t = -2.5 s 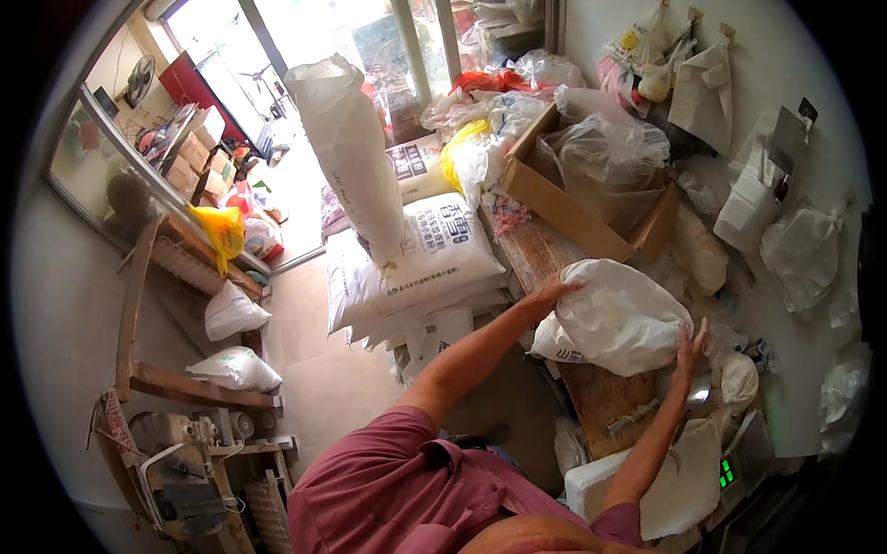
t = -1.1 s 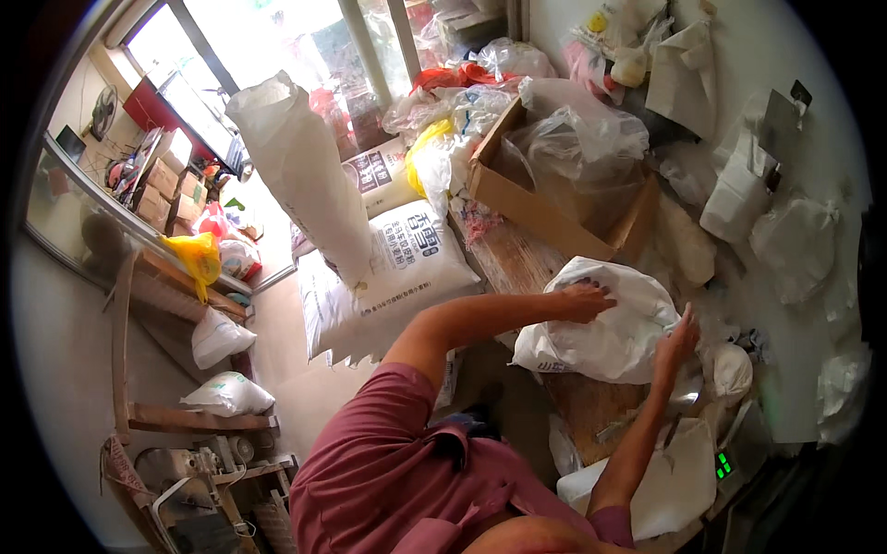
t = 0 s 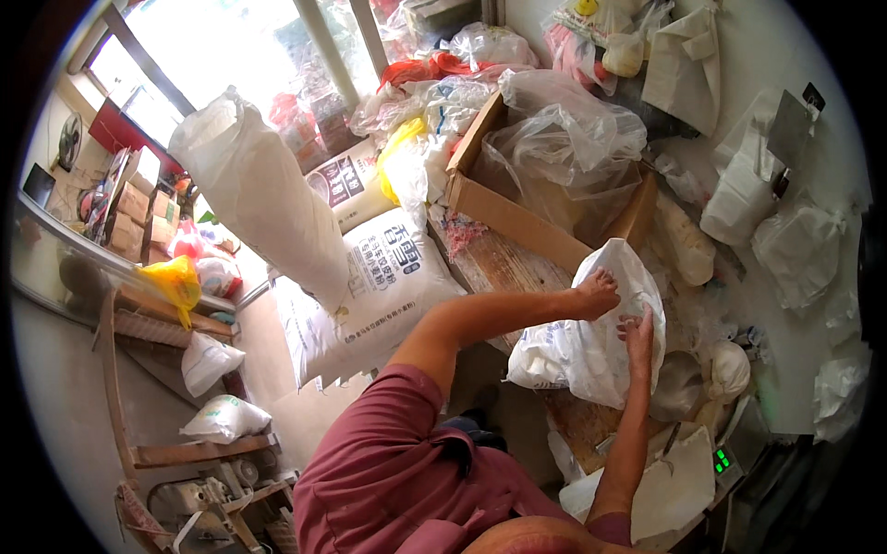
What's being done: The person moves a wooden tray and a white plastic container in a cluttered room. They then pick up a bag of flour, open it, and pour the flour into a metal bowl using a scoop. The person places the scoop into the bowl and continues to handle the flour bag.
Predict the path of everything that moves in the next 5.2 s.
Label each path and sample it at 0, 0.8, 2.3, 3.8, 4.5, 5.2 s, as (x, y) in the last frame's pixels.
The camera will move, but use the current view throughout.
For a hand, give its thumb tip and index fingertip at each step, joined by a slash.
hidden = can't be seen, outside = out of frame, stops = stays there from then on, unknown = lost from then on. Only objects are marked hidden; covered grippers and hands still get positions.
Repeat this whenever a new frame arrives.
small white flour sack: (593, 332) (583, 311) stops
round metal mesh sieve: hidden (679, 499) (660, 501) (652, 487) (670, 498) (677, 491)
left hand: (601, 308)/(614, 296) (664, 417)/(662, 423) (563, 467)/(565, 466) (598, 483)/(616, 464) (590, 476)/(607, 460) (595, 481)/(615, 466)
right hand: (628, 320)/(639, 303) (677, 445)/(695, 431) (676, 493)/(681, 494) (626, 501)/(617, 506) (648, 506)/(640, 510) (655, 504)/(647, 506)

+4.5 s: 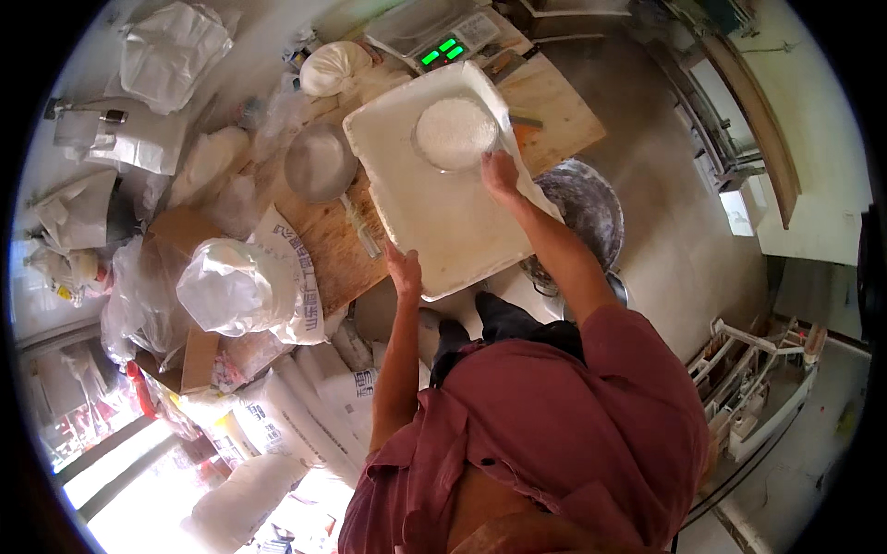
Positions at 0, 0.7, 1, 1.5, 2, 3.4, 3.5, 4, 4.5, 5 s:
small white flour sack: (249, 287) (249, 287) (249, 287) (249, 287) (286, 296) (267, 299) (267, 297) (266, 299) (270, 299) (274, 294)
round metal mesh sieve: (455, 134) (442, 128) (440, 136) (423, 126) (210, 301) (246, 305) (244, 298) (245, 304) (252, 315) (248, 300)
left hand: (412, 254)/(396, 234) (412, 253)/(396, 229) (410, 251)/(394, 231) (261, 333)/(247, 351) (260, 313)/(258, 310) (258, 358)/(265, 345) (257, 359)/(264, 346) (263, 363)/(272, 350) (267, 363)/(274, 351) (271, 361)/(281, 349)
right hand: (480, 154)/(488, 162) (476, 147)/(483, 153) (475, 150)/(483, 155) (473, 134)/(481, 138) (266, 259)/(277, 265) (274, 263)/(279, 257) stops

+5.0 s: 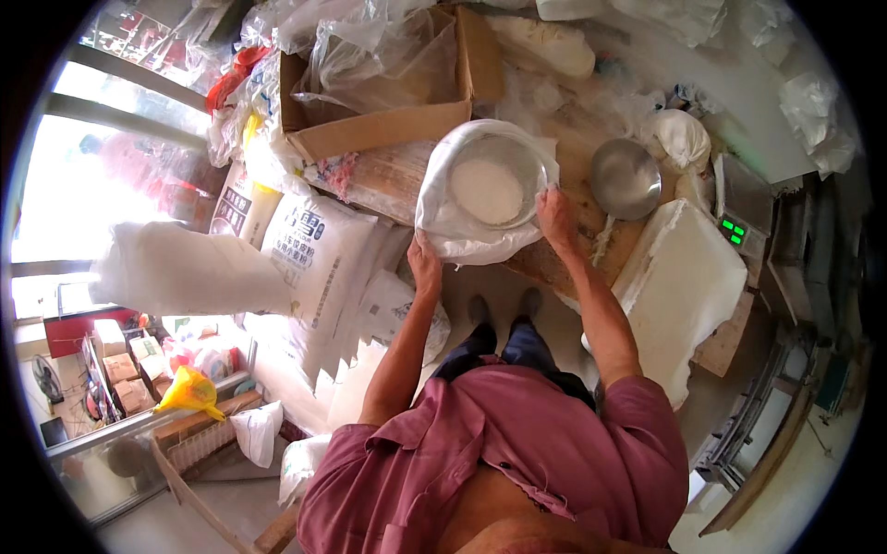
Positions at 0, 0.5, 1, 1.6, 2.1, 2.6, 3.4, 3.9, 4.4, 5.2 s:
round metal mesh sieve: (493, 183) (488, 189) (477, 204) (483, 200) (490, 200) (495, 197) (502, 205) (519, 217) (697, 269) (694, 280)
left hand: (420, 232)/(433, 232) (422, 235)/(435, 236) (423, 238)/(438, 244) (422, 239)/(439, 242) (424, 239)/(440, 240) (423, 242)/(438, 239) (425, 246)/(441, 241) (424, 245)/(434, 236) (407, 253)/(394, 243) (401, 299)/(390, 287)
right hand: (535, 195)/(542, 197) (532, 201)/(540, 202) (534, 206)/(543, 209) (536, 209)/(544, 211) (538, 210)/(546, 214) (535, 215)/(543, 218) (535, 226)/(544, 228) (571, 230)/(576, 238) (704, 307)/(702, 312) (702, 312)/(702, 317)

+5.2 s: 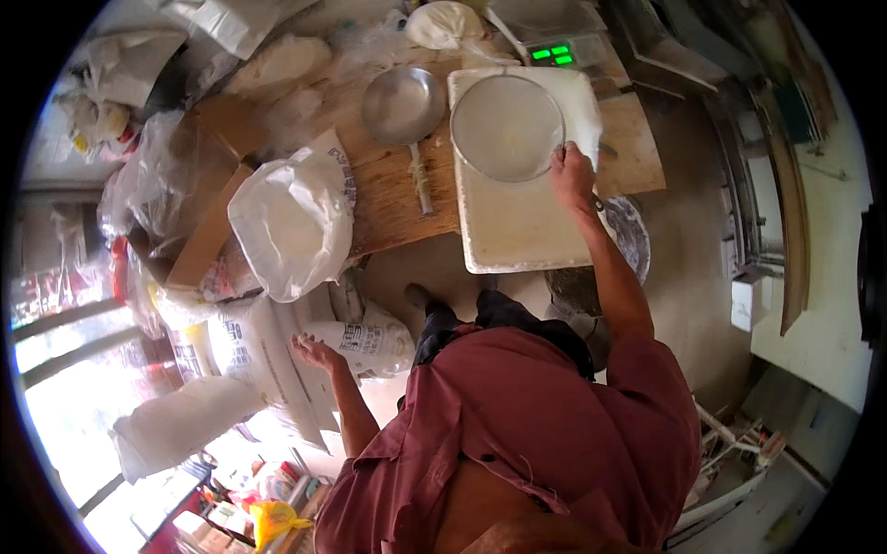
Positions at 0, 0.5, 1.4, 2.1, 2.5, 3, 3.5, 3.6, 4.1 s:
round metal mesh sieve: (507, 129) (404, 82) (543, 161) (533, 169) (533, 169) (533, 169) (533, 169) (533, 169) hidden
left hand: (302, 339)/(294, 335) (312, 355)/(306, 353) (357, 205)/(367, 189) (411, 215)/(437, 204) (386, 421)/(399, 422) (458, 493)/(461, 491) (426, 493)/(426, 491) (433, 497)/(434, 496) (415, 509)/(416, 509)
right hand: (555, 149)/(563, 154) (443, 91)/(443, 81) (559, 191)/(557, 197) (504, 176)/(490, 140) (456, 373)/(453, 364) (437, 408)/(433, 405) (381, 405)/(378, 401) (368, 407)/(365, 404) (321, 449)/(321, 446)

